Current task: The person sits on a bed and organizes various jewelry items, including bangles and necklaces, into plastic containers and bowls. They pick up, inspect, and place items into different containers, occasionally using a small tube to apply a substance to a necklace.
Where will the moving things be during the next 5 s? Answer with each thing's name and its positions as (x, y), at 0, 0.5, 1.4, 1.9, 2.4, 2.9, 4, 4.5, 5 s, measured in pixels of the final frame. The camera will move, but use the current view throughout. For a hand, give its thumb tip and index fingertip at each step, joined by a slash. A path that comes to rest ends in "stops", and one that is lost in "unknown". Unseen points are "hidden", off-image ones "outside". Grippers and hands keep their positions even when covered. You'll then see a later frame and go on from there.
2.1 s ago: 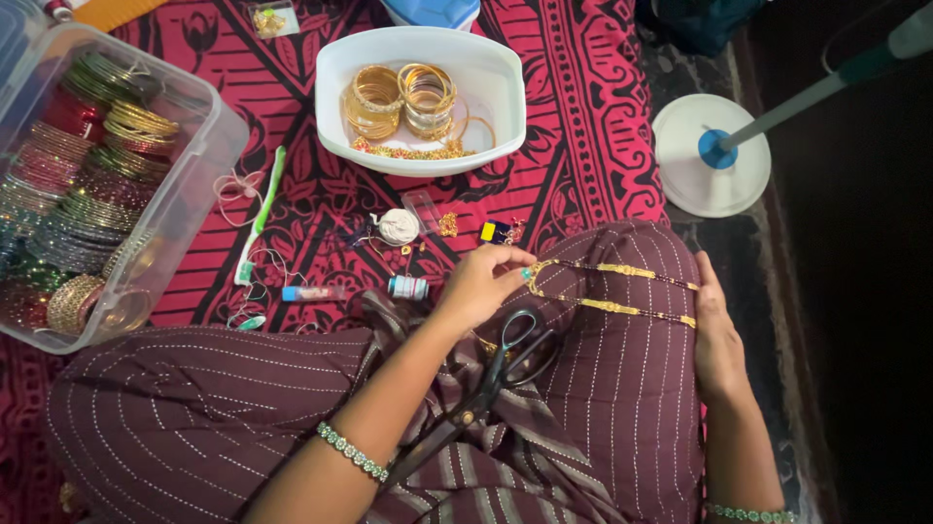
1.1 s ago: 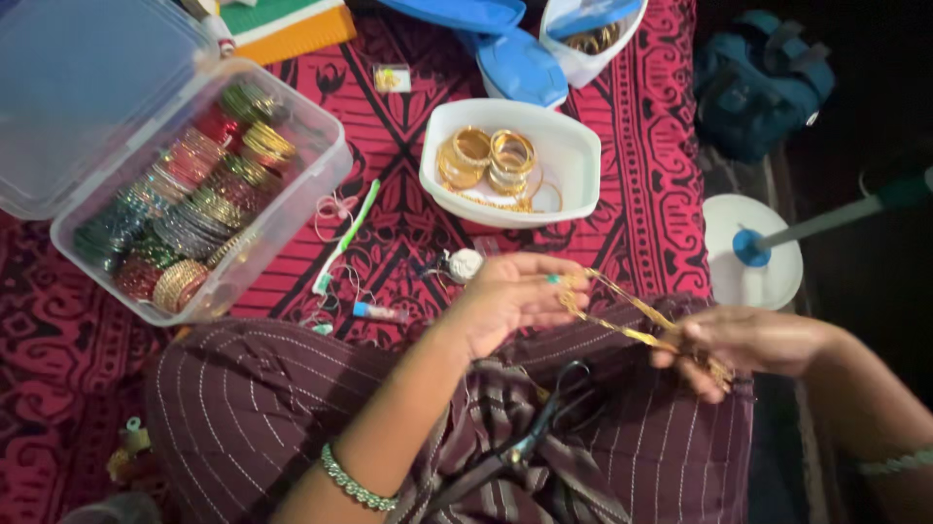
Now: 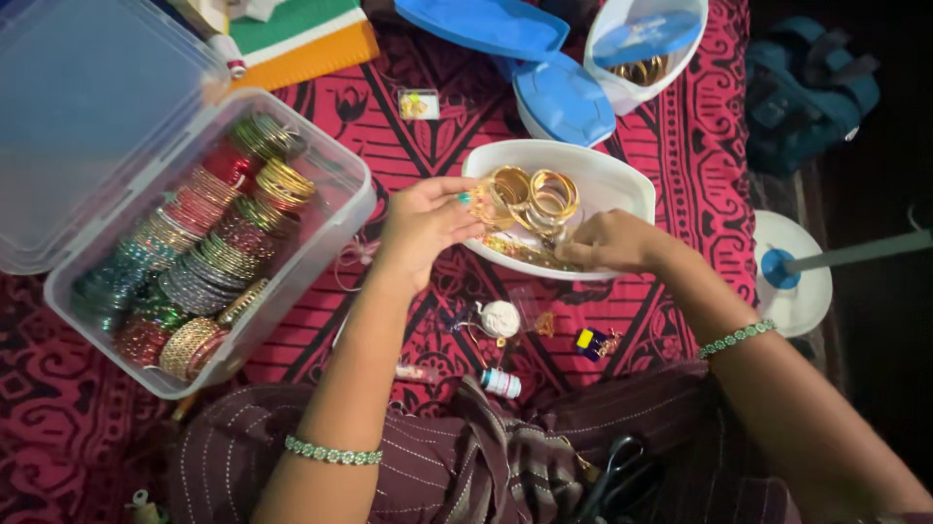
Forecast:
gold and black bead necklace: (522, 249) (555, 255) (555, 271) stops
lip balm tube with blue base: (407, 373) (414, 372) (425, 370) (527, 341) (564, 314) (536, 325) (561, 346) (554, 385) (603, 346)
clear lip balm cap: (423, 376) (427, 375) (434, 373) (587, 326) hidden hidden hidden hidden hidden
left hand: (466, 200)/(474, 184) (499, 224)/(504, 223) (424, 364)/(411, 336) (505, 334)/(514, 345) (539, 329)/(550, 324) (522, 321)/(521, 302) (553, 355)/(549, 309) (508, 327)/(500, 283) (493, 328)/(513, 285)
right hand: (568, 248)/(585, 262) (610, 237)/(618, 221) (529, 371)/(529, 342) (593, 305)/(576, 298) (554, 334)/(548, 311) (540, 348)/(555, 313) (589, 313)/(577, 323) (530, 374)/(541, 357) (592, 331)/(587, 331)

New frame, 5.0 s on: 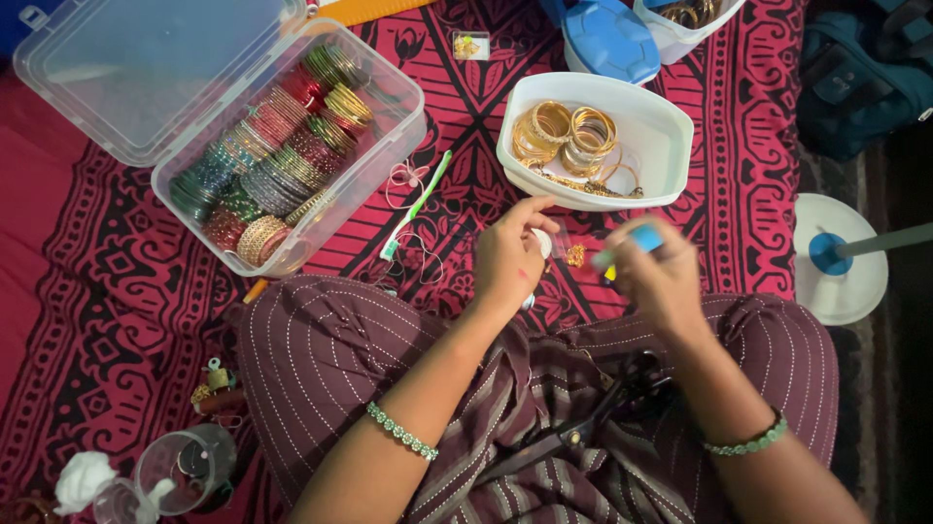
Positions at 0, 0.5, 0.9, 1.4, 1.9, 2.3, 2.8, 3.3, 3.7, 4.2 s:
lip balm tube with blue base: (628, 246) (590, 272) (618, 262) (583, 219) (567, 216) (566, 216) (568, 219) (575, 226) (564, 242) (587, 244)
clear lip balm cap: hidden hidden hidden hidden hidden hidden hidden hidden (630, 246) (631, 213)
left hand: (529, 238)/(551, 198) (544, 241)/(551, 209) (541, 233)/(555, 205) (577, 231)/(574, 206) (556, 211)/(560, 199) (560, 215)/(564, 196) (560, 217)/(563, 198) (569, 222)/(575, 198) (565, 224)/(582, 198) (580, 255)/(569, 193)
right hand: (620, 238)/(615, 241) (573, 277)/(581, 257) (603, 261)/(598, 257) (612, 219)/(578, 251) (603, 226)/(573, 224) (593, 232)/(571, 230) (576, 244)/(597, 218) (588, 246)/(582, 233) (647, 226)/(645, 199) (657, 208)/(658, 188)

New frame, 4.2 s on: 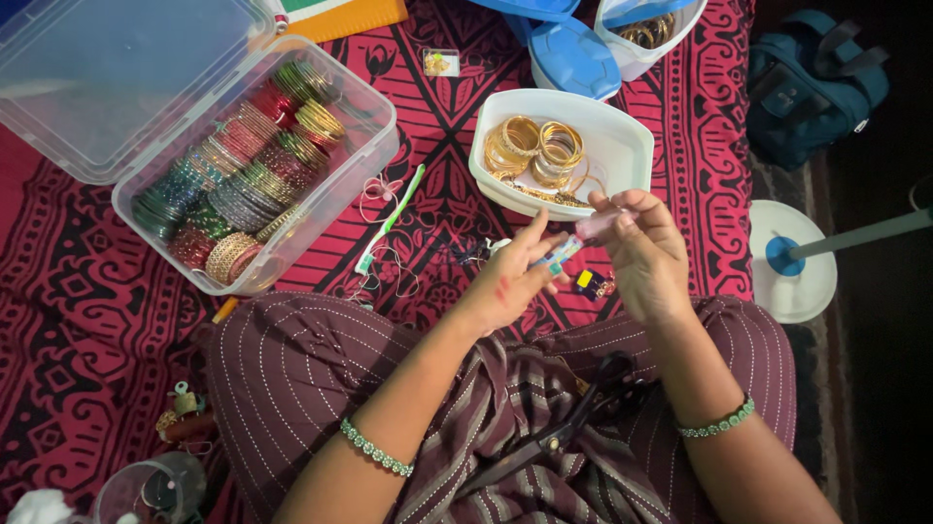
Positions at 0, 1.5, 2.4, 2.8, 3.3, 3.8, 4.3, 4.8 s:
lip balm tube with blue base: (560, 255) (529, 256) (579, 197) hidden hidden hidden hidden (519, 214)
clear lip balm cap: (599, 224) (545, 260) hidden hidden hidden hidden hidden (520, 219)
small thread spool: hidden hidden (487, 312) hidden hidden hidden (495, 276) (484, 288)
large white oval container: (561, 154) (561, 154) (561, 154) (561, 154) (561, 154) (561, 154) (561, 154) (552, 180)
left hand: (553, 266)/(541, 206) (461, 224)/(488, 164) (369, 171)/(356, 150) (515, 253)/(516, 220) (521, 273)/(509, 232) (500, 337)/(504, 335) (485, 307)/(483, 295) (470, 220)/(449, 205)
right hand: (624, 219)/(623, 200) (554, 260)/(546, 243) (573, 199)/(579, 173) (470, 259)/(504, 174) (419, 349)/(413, 261) (635, 311)/(636, 316) (559, 283)/(543, 278) (619, 222)/(611, 220)

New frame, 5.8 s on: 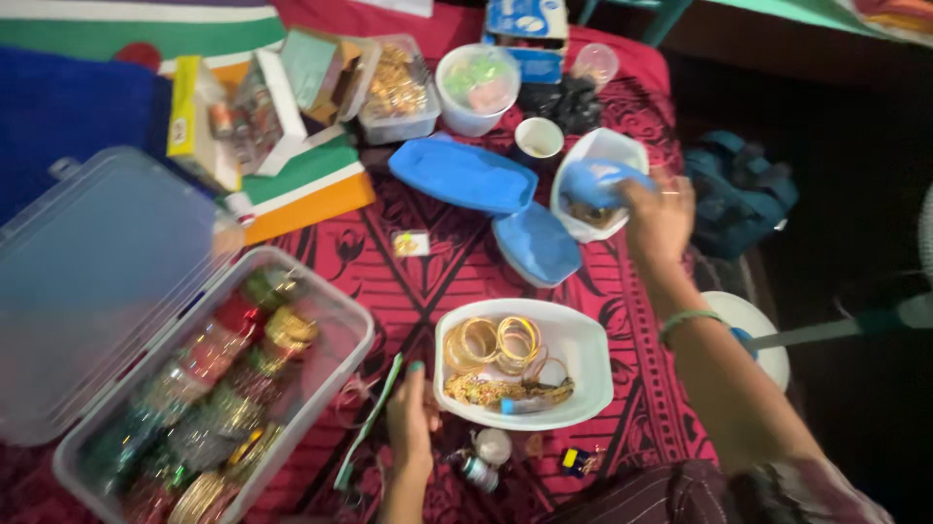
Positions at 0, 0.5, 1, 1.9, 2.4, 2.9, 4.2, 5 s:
large white oval container: (522, 364) (483, 376) (474, 373) (492, 377) (479, 395) stops
blue plastic lid: (602, 182) (451, 264) (413, 270) stops
small white container: (599, 186) (599, 186) (608, 183) (626, 394) (621, 401) stops
bunch of gold bangles: (593, 213) (593, 213) (593, 213) (649, 446) (665, 468) outside outside outside
left hand: (414, 369)/(435, 396) (393, 375)/(390, 399) (389, 372)/(385, 369) (438, 455)/(418, 431) (512, 479)/(512, 449) outside/(575, 453) outside outside/(416, 482)
right hand: (631, 194)/(622, 186) (487, 255)/(504, 251) (621, 241)/(624, 240) (621, 423)/(613, 366) (653, 408)/(636, 393) (590, 495)/(588, 454) outside/(512, 494) (593, 516)/(543, 494)

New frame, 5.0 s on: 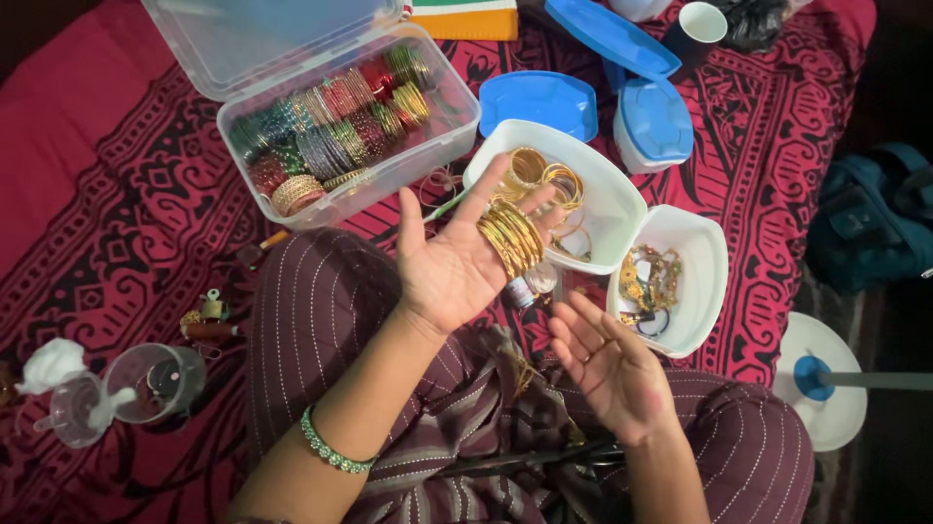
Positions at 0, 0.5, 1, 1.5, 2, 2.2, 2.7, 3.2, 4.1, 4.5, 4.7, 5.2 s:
bunch of gold bangles: (512, 237) (572, 328) (591, 323) (597, 321) (603, 331) (599, 336) (603, 325) (600, 324) (586, 306) (587, 301) (586, 304) (583, 324)
left hand: (394, 186)/(507, 156) (488, 232)/(616, 269) (571, 333)/(596, 249) (567, 313)/(583, 239) (565, 303)/(570, 224) (570, 300)/(570, 226) (577, 315)/(581, 242) (559, 296)/(568, 228) (476, 220)/(593, 231) (484, 230)/(597, 242) (487, 234)/(602, 247) (497, 241)/(618, 277)
right hand: (611, 315)/(572, 299) (562, 378)/(568, 319) (556, 360)/(603, 281) (572, 349)/(605, 280) (632, 329)/(580, 294) (601, 338)/(587, 297) (609, 325)/(628, 299) (608, 314)/(613, 298) (647, 326)/(663, 284) (637, 325)/(672, 288) (628, 331)/(668, 292) (608, 366)/(635, 279)

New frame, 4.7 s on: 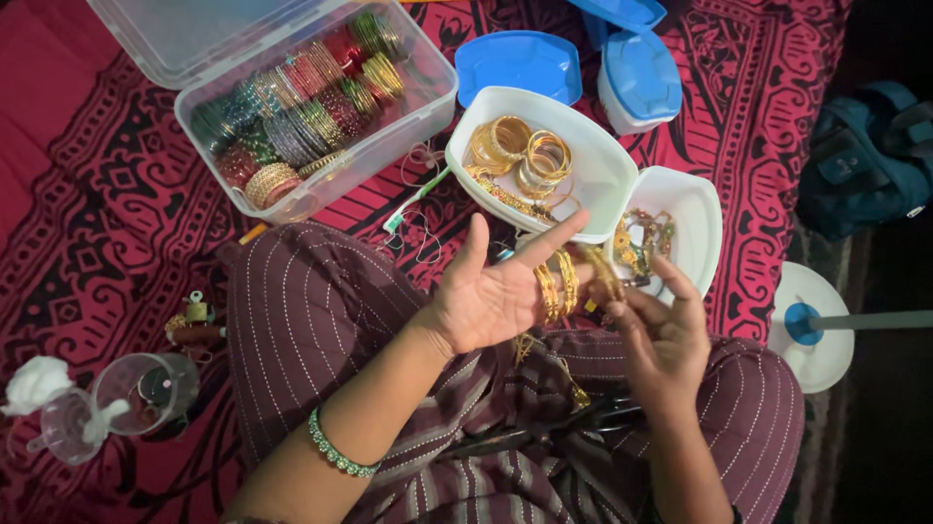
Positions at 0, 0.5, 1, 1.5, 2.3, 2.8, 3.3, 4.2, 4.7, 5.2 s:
bunch of gold bangles: (574, 282) (573, 304) (579, 335) (579, 299) (590, 231) (553, 270) (538, 267) (555, 263) (529, 277) (562, 279)
left hand: (466, 217)/(587, 222) (476, 224)/(606, 252) (499, 237)/(635, 281) (558, 308)/(561, 220) (476, 219)/(431, 138) (382, 188)/(271, 161) (319, 189)/(231, 173) (445, 247)/(492, 207) (464, 232)/(543, 226) (581, 269)/(582, 224)
right hand: (618, 306)/(658, 264) (600, 345)/(623, 253) (557, 385)/(574, 294) (540, 331)/(588, 251) (616, 237)/(601, 202) (581, 265)/(563, 229) (585, 257)/(554, 219) (534, 295)/(561, 209) (507, 328)/(516, 223) (542, 321)/(553, 253)

